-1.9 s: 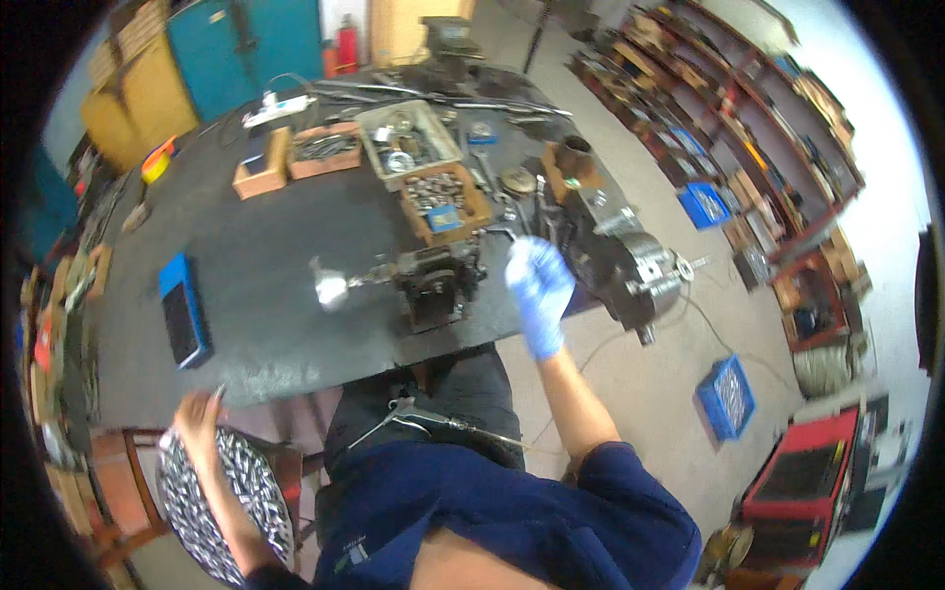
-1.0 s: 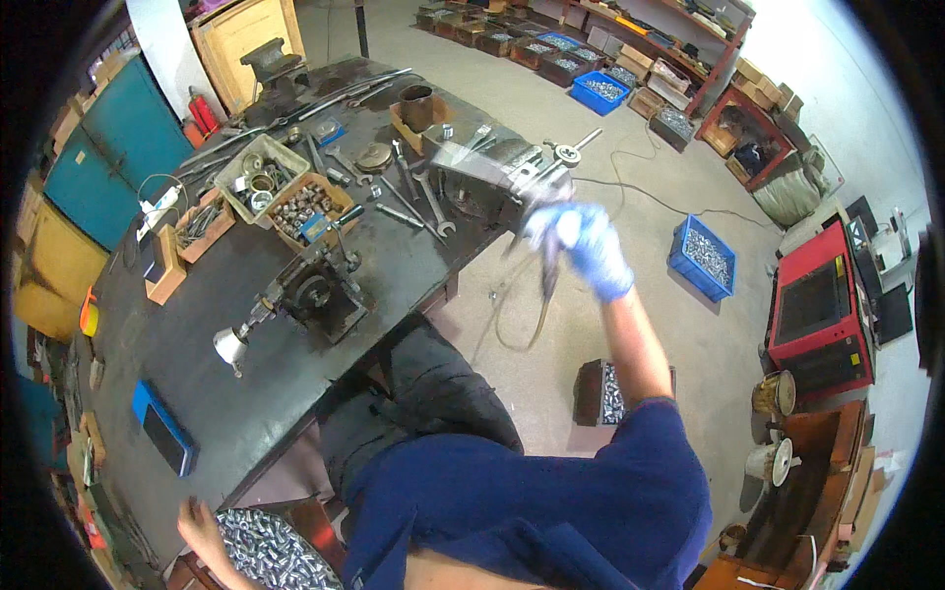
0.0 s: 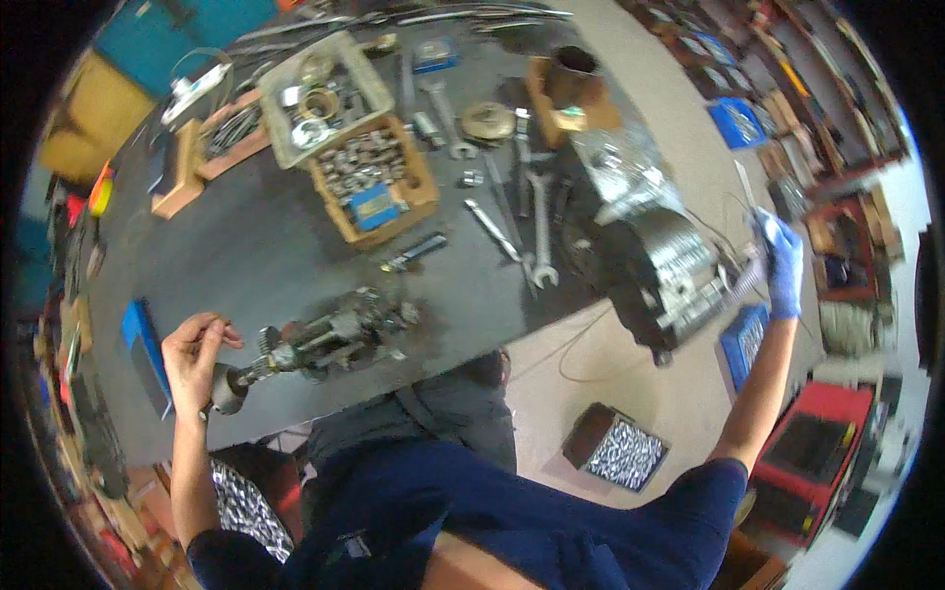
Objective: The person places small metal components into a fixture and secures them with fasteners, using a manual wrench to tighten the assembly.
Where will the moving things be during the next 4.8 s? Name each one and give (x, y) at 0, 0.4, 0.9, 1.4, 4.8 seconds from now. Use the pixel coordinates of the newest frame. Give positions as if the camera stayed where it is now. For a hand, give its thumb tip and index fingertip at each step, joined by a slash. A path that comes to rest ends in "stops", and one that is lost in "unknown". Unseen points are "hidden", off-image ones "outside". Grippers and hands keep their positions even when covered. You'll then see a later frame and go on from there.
glossy wooden chair with slatted back: hidden hidden (427, 519) (463, 480) hidden
left hand: (216, 326)/(224, 327) (235, 357)/(234, 354) outside outside unknown
right hand: (778, 229)/(764, 219) (768, 232)/(753, 238) (734, 161)/(738, 172) outside (323, 356)/(316, 332)

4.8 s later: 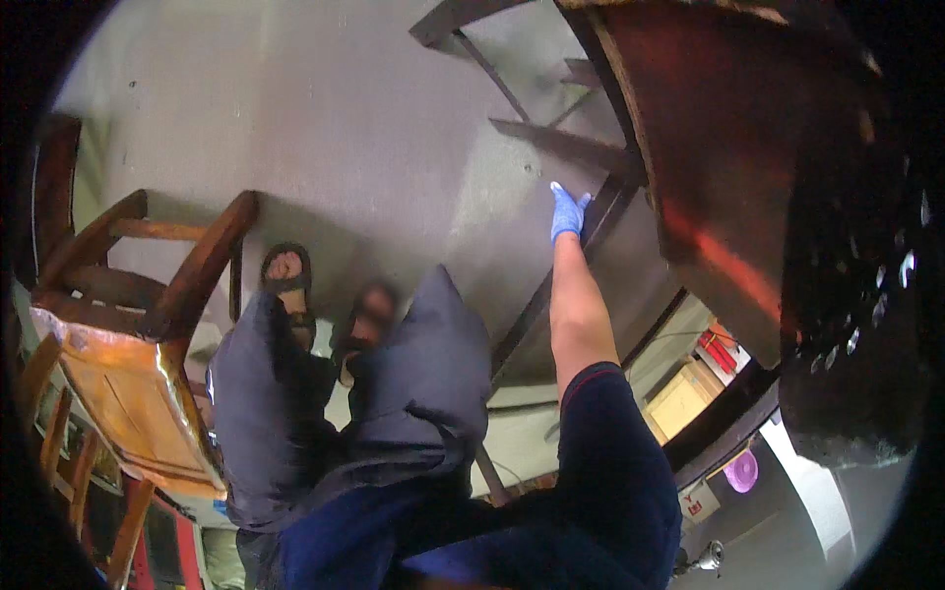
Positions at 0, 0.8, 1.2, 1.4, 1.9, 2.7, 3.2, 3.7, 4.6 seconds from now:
small silver metal fitting: hidden (522, 201) (402, 451) outside hidden hidden hidden hidden hidden
right hand: (562, 181)/(578, 190) (525, 200)/(524, 195) (416, 477)/(403, 447) outside unknown

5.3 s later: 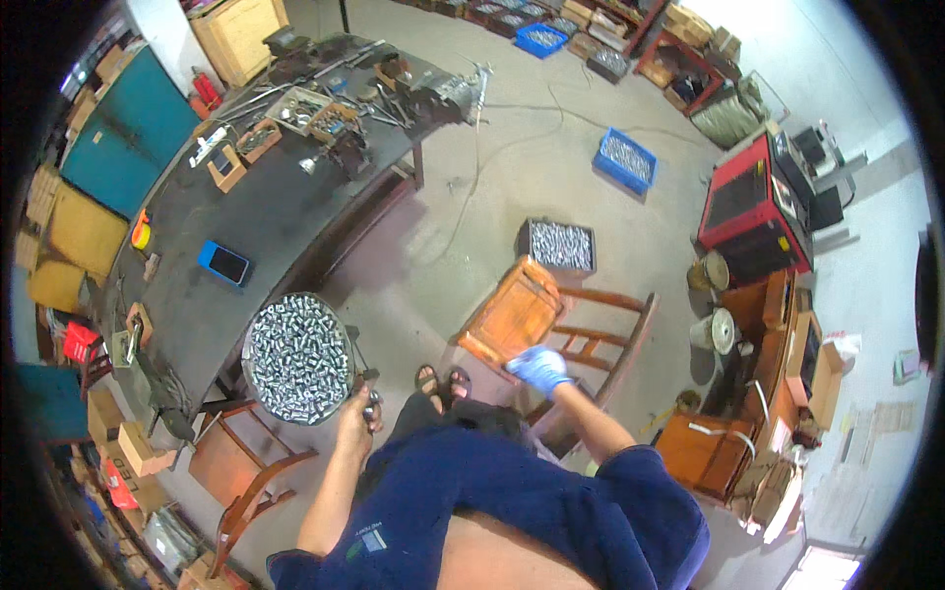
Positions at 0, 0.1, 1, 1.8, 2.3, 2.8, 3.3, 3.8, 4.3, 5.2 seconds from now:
air blow gun with long nozzle: (481, 86) (481, 86) (481, 86) (481, 86) (481, 86) (481, 86) (481, 86) (484, 71) (462, 118) (402, 194)
glossy wooden chair with slatted back: (539, 327) (539, 327) (531, 317) (467, 271) (489, 276) (484, 253) (477, 216) stops
small silver metal fitting: (369, 414) (366, 402) (381, 323) (292, 295) (284, 284) (292, 280) (333, 221) (354, 228) (373, 235) hidden
small silver metal fitting: (374, 398) (370, 378) (392, 325) (316, 302) (310, 281) (314, 288) (345, 239) (380, 229) (375, 240) (365, 242)
left hand: (364, 388)/(374, 401) (360, 381)/(369, 392) (383, 302)/(390, 307) (287, 270)/(294, 278) (279, 265)/(287, 260) (283, 261)/(293, 266) (330, 211)/(332, 213) (365, 212)/(370, 215) (358, 227)/(373, 226) (373, 236)/(360, 232)
right hand: (513, 366)/(523, 371) (568, 357)/(575, 357) (604, 339)/(595, 346) (550, 254)/(540, 262) (569, 296)/(575, 305) (524, 205)/(530, 211) (508, 87)/(506, 93) (499, 70)/(498, 75) (487, 105)/(477, 120) (412, 206)/(411, 203)

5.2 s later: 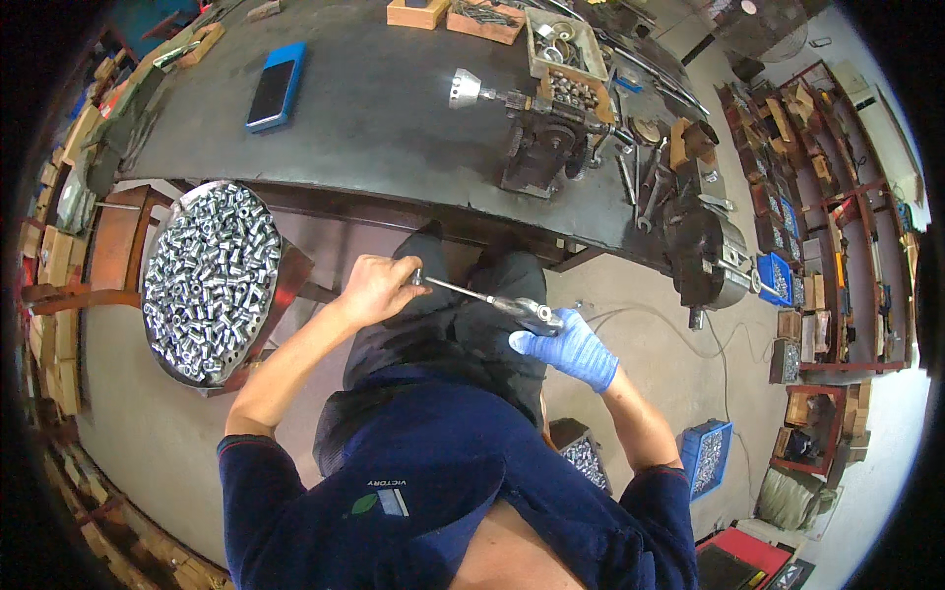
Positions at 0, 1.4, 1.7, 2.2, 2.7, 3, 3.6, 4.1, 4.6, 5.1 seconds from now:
air blow gun with long nozzle: (524, 311) (538, 311) (537, 307) (534, 304) (511, 300) (508, 293) (508, 295) (517, 294) (461, 319) (449, 301)
small silver metal fitting: hidden hidden hidden (388, 230) (393, 269) (406, 276) (403, 279) (403, 284) (411, 200) (459, 95)
small silver metal fitting: (416, 276) (425, 148) stops
left hand: (425, 293)/(416, 268) (437, 155)/(421, 141) (434, 151)/(420, 139) (396, 240)/(403, 226) (399, 285)/(399, 266) (407, 287)/(411, 275) (396, 288)/(415, 269) (398, 296)/(409, 281) (409, 205)/(415, 193) (451, 88)/(458, 95)
right hand: (512, 341)/(521, 326) (519, 337)/(521, 343) (518, 334)/(517, 327) (517, 331)/(521, 306) (502, 329)/(507, 327) (498, 321)/(503, 325) (501, 322)/(512, 326) (506, 323)/(512, 325) (471, 342)/(469, 325) (647, 186)/(641, 196)

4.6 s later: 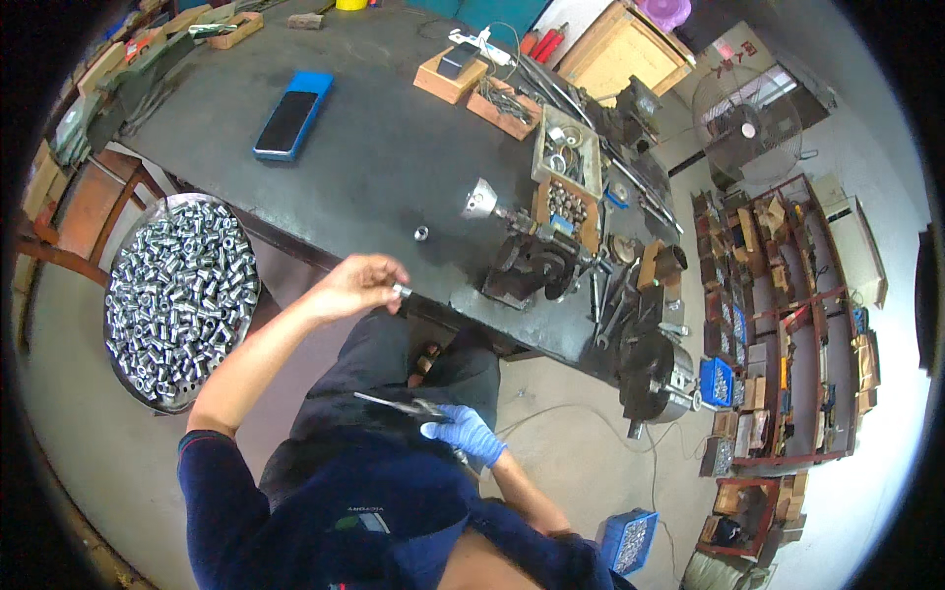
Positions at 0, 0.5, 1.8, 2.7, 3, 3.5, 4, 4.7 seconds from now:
air blow gun with long nozzle: (424, 410) (421, 391) stops
fixture crank handle: (602, 265) (602, 265) (611, 295) (590, 299) (611, 249) (583, 293) stops
small silver metal fitting: (400, 291) (469, 197) (466, 197) (467, 196) (468, 194) (220, 214) hidden hidden
left hand: (397, 295)/(405, 284) (465, 188)/(468, 196) (459, 203)/(466, 190) (470, 186)/(464, 198) (468, 183)/(464, 189) (216, 221)/(211, 212) (441, 225)/(413, 219) (433, 231)/(428, 223)
right hand: (426, 427)/(424, 410) (615, 311)/(608, 319) (639, 281)/(617, 286) (604, 288)/(590, 288) (634, 232)/(620, 240) (602, 282)/(587, 287) (595, 272)/(588, 280) (594, 279)/(586, 285)

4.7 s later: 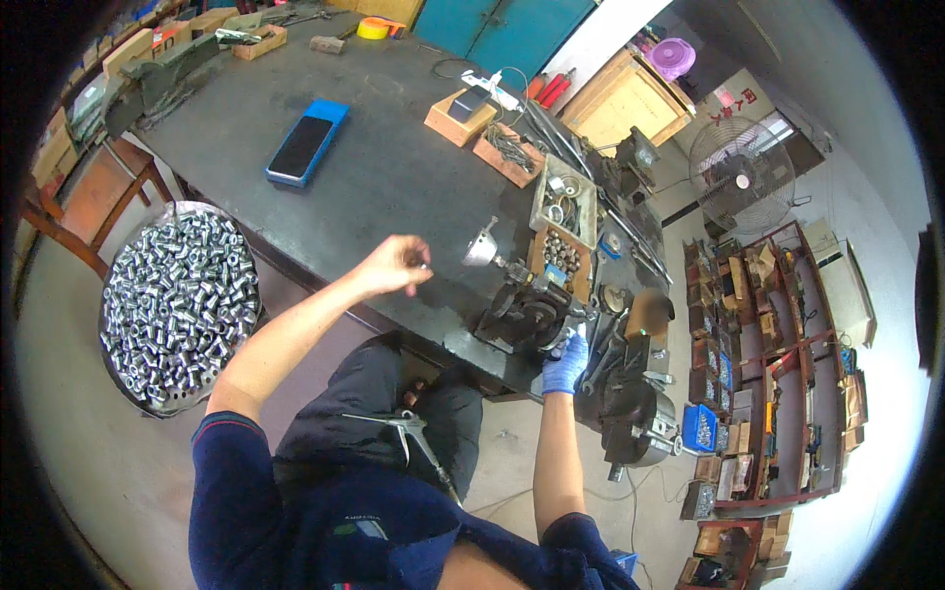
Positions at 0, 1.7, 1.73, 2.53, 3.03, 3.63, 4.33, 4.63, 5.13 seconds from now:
fixture crank handle: (571, 338) (604, 298) (594, 296) (584, 355) (574, 320) (596, 290) (557, 345) stops
small silver metal fitting: (415, 258) (468, 244) (463, 243) (468, 245) (468, 240) (458, 239) (372, 209) hidden hidden
small steel nut: hidden hidden hidden hidden hidden hidden hidden (577, 315) (594, 333)
left hand: (433, 274)/(429, 265) (467, 244)/(470, 241) (468, 245)/(472, 240) (462, 250)/(469, 242) (458, 240)/(462, 235) (463, 219)/(448, 249) (360, 190)/(352, 216) (163, 230)/(157, 221) (154, 281)/(150, 259)
right hand: (583, 328)/(575, 333) (622, 287)/(608, 290) (615, 290)/(602, 293) (595, 341)/(586, 343) (574, 298)/(567, 305) (603, 278)/(595, 285) (585, 313)/(594, 316) (577, 314)/(587, 316) (618, 374)/(593, 348)

